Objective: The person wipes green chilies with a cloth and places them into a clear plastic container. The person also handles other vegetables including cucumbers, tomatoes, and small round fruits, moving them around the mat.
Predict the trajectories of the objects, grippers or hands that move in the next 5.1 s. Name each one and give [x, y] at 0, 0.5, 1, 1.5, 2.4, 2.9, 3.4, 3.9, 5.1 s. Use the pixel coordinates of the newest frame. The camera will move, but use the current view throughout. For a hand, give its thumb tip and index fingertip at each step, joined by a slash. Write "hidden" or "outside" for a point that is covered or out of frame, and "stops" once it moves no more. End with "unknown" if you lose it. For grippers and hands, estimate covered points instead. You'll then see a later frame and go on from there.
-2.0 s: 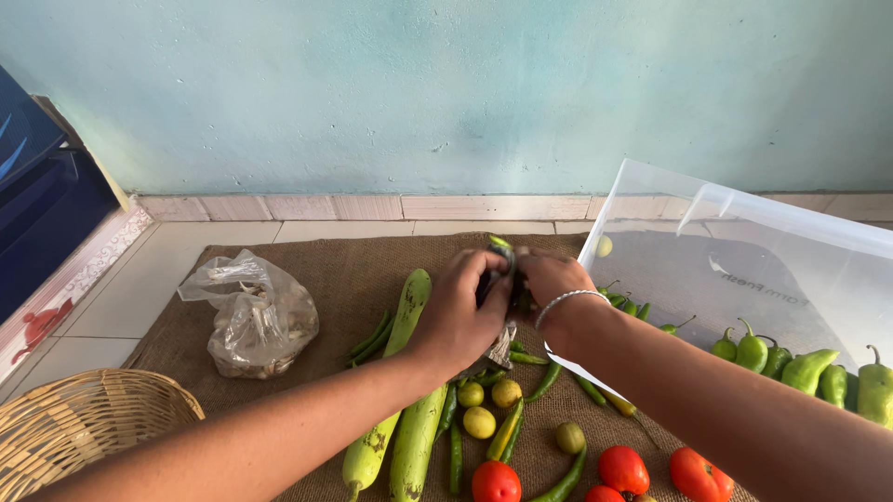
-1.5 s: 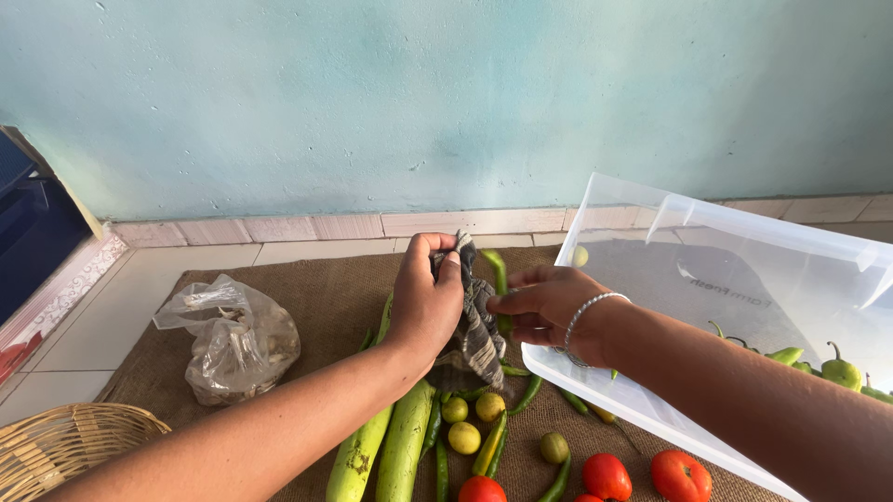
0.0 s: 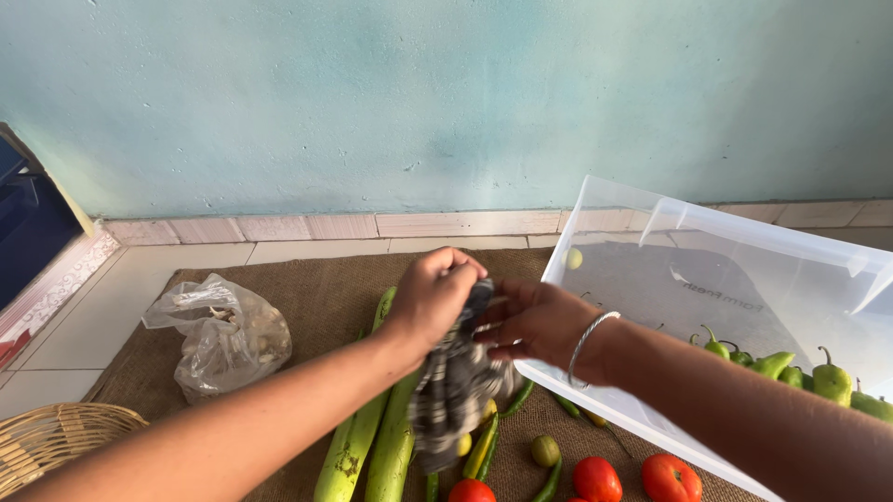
dark plaid cloth: [455, 379] [403, 414] [404, 436] [427, 419] [427, 419] [427, 419] [427, 419] [427, 419] [449, 311]
handful of green chilies: hidden [455, 359] [455, 359] [474, 344] [460, 330] [438, 279] [443, 294] [453, 318] [472, 333]
left hand: [472, 276]/[480, 279] [430, 328]/[413, 312] [440, 380]/[448, 377] [457, 359]/[462, 339] [469, 330]/[464, 324] [434, 279]/[441, 274] [448, 316]/[439, 316] [426, 282]/[427, 270] [455, 320]/[453, 307]
right hand: [490, 335]/[471, 300] [474, 380]/[457, 344] [450, 417]/[448, 394] [494, 381]/[489, 349] [481, 364]/[479, 341] [459, 288]/[452, 313] [449, 280]/[445, 313] [454, 296]/[453, 307] [463, 350]/[453, 314]

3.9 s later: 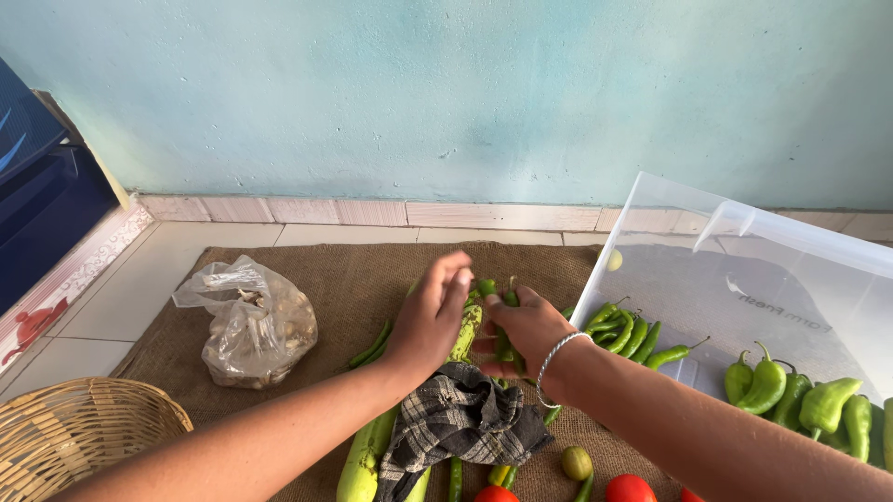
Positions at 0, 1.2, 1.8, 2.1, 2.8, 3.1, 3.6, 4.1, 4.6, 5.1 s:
dark plaid cloth: [455, 423] [489, 315] [469, 337] [468, 375] [598, 369] [629, 376] [633, 392] [636, 386] [596, 364] [450, 380]
handful of green chilies: [502, 328] [523, 347] [509, 353] [536, 355] [690, 364] [765, 368] [699, 351] [678, 343] [649, 333] [649, 333]
left hand: [461, 279]/[461, 265] [495, 325]/[492, 309] [469, 312]/[470, 300] [472, 283]/[473, 282] [614, 266]/[598, 246] [632, 311]/[632, 289] [635, 323]/[613, 293] [638, 326]/[623, 304] [594, 298]/[604, 286] [456, 322]/[464, 305]
right hand: [490, 296]/[487, 307] [497, 354]/[486, 314] [493, 353]/[485, 318] [494, 296]/[498, 318] [621, 215]/[575, 270] [640, 241]/[625, 280] [660, 318]/[662, 323] [645, 322]/[679, 307] [621, 289]/[617, 286] [501, 338]/[492, 316]

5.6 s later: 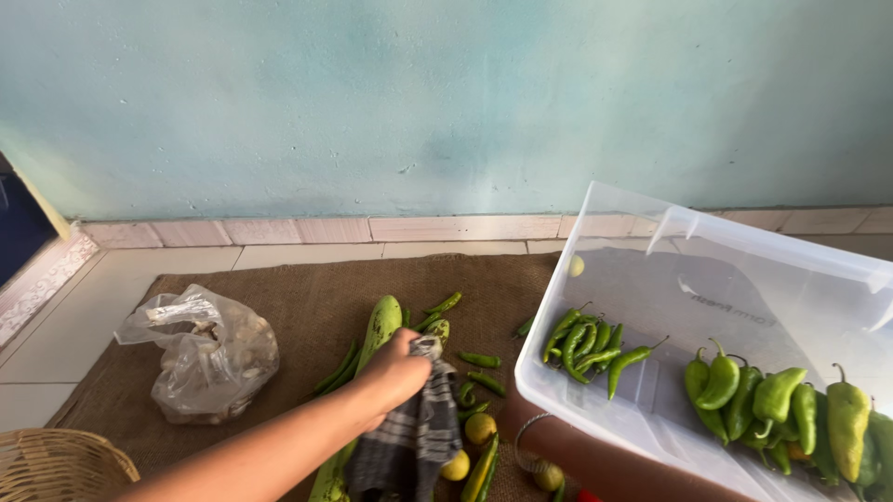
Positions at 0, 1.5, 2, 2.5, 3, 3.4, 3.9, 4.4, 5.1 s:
dark plaid cloth: [412, 425] [434, 447] [432, 439] [424, 418] [448, 423] [479, 442] [471, 423] [480, 444] [585, 396]
handful of green chilies: hidden [481, 383] [471, 389] [467, 364] [492, 379] [494, 329] [553, 301] [602, 256] [632, 321]
yellow-orange chili: hidden hidden [478, 442] [520, 444] [528, 452] [523, 415] [534, 370] [508, 336] hidden
left hand: [420, 374]/[423, 351] [447, 389]/[443, 350] [446, 375]/[434, 337] [420, 341]/[433, 335] [442, 334]/[443, 337] [504, 342]/[487, 324] [467, 317]/[458, 321] [512, 392]/[489, 380] [602, 307]/[583, 315]
right hand: [507, 417]/[512, 386] [476, 395]/[477, 361] [464, 342]/[455, 359] [456, 351]/[458, 339] [468, 333]/[469, 358] [489, 288]/[478, 309] [549, 254]/[525, 267] [621, 216]/[613, 225] [611, 293]/[612, 303]

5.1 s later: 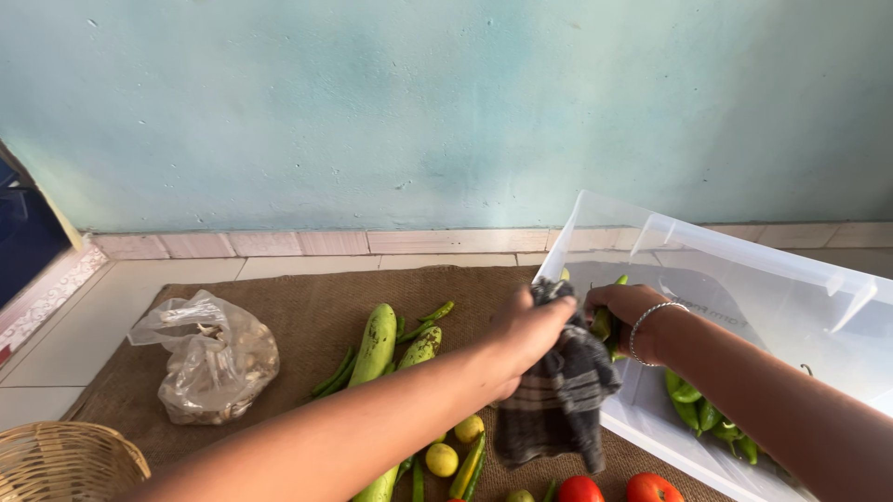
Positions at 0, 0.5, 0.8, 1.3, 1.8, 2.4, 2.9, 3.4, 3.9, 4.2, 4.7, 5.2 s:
dark plaid cloth: [558, 383] [579, 396] [582, 399] [572, 381] [436, 382] [428, 424] [441, 444] [440, 456] [444, 451] [418, 370] [410, 425] [417, 376]
handful of green chilies: [606, 321] [651, 366] [635, 376] stops
handful of green chilies: hidden hidden hidden hidden hidden hidden [457, 365] [462, 361] [467, 356] [470, 353] [452, 394] [460, 340]
left hand: [570, 302]/[556, 312] [599, 334]/[568, 322] [598, 332]/[567, 319] [578, 303]/[568, 307] [433, 307]/[434, 306] [431, 372]/[415, 340] [433, 408]/[404, 374] [429, 403]/[412, 370] [431, 405]/[412, 373] [411, 384]/[386, 354] [382, 397]/[385, 367] [389, 352]/[384, 320]
right hand: [585, 295]/[586, 305] [638, 339]/[638, 345] [639, 350]/[634, 338] [588, 284]/[577, 288] [472, 302]/[460, 308] [447, 386]/[454, 356] [457, 409]/[452, 364] [455, 423]/[445, 378] [483, 446]/[462, 412] [454, 365]/[462, 348] [429, 382]/[419, 367] [444, 331]/[430, 315]

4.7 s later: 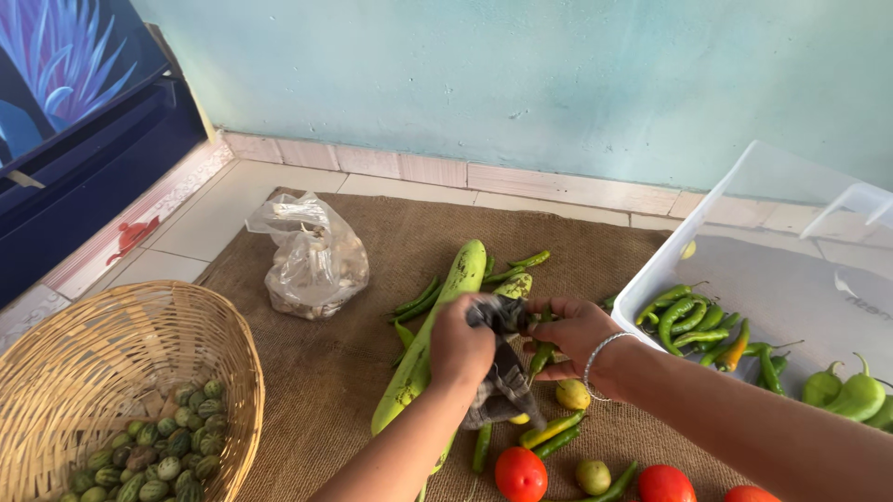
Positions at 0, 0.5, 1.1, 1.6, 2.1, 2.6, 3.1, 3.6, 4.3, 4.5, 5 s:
dark plaid cloth: [500, 365] [526, 317] [705, 395] [812, 416] [816, 407] [785, 381] [680, 386] [563, 363] [503, 368] stops
handful of green chilies: [541, 346] [567, 292] [736, 268] [758, 301] [777, 329] [706, 320] stops
handful of dark green chilies: [417, 303] [417, 303] [417, 303] [417, 303] [417, 303] [417, 303] [417, 303] [417, 303] [389, 320] [398, 310] [419, 287]
left hand: [480, 330]/[486, 301] [499, 286]/[499, 251] [697, 320]/[702, 301] [789, 317]/[767, 295] [778, 304]/[761, 281] [729, 289]/[724, 265] [618, 269]/[614, 272] [527, 283]/[533, 274] [427, 289]/[425, 270] [418, 287]/[422, 277] [418, 302]/[415, 284]
right hand: [531, 327]/[521, 309] [568, 274]/[552, 254] [756, 240]/[736, 252] [772, 283]/[746, 281] [790, 303]/[773, 286] [798, 285]/[785, 267] [629, 244]/[616, 251] [540, 303]/[527, 263] [472, 313]/[447, 278] [466, 315]/[437, 282] [463, 317]/[435, 290]

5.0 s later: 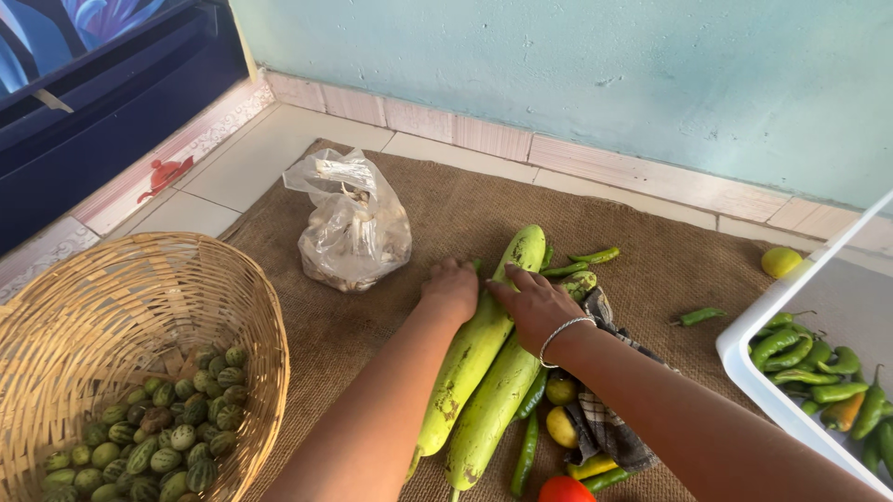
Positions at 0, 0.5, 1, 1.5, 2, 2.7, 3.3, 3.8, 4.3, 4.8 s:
dark plaid cloth: [607, 418] [607, 418] [670, 423] [826, 497] [821, 459] [705, 413] [652, 398] [669, 367] hidden outside
handful of dark green chilies: [467, 268] [581, 226] [631, 278] [653, 275] [722, 273] [660, 305] [628, 368] [634, 360] outside outside
left hand: [470, 288]/[467, 267] [569, 268]/[566, 227] [613, 373]/[583, 350] [697, 305]/[665, 258] [701, 291]/[666, 282] [606, 323]/[583, 277] [550, 294]/[536, 254] [583, 304]/[581, 267] [892, 299]/[840, 280] outside
right hand: [527, 317]/[495, 280] [569, 225]/[560, 242] [596, 245]/[596, 245] [695, 187]/[630, 260] [669, 250]/[663, 280] [625, 301]/[638, 288] [634, 390]/[644, 367] [595, 347]/[583, 363] [879, 270]/[840, 247] outside

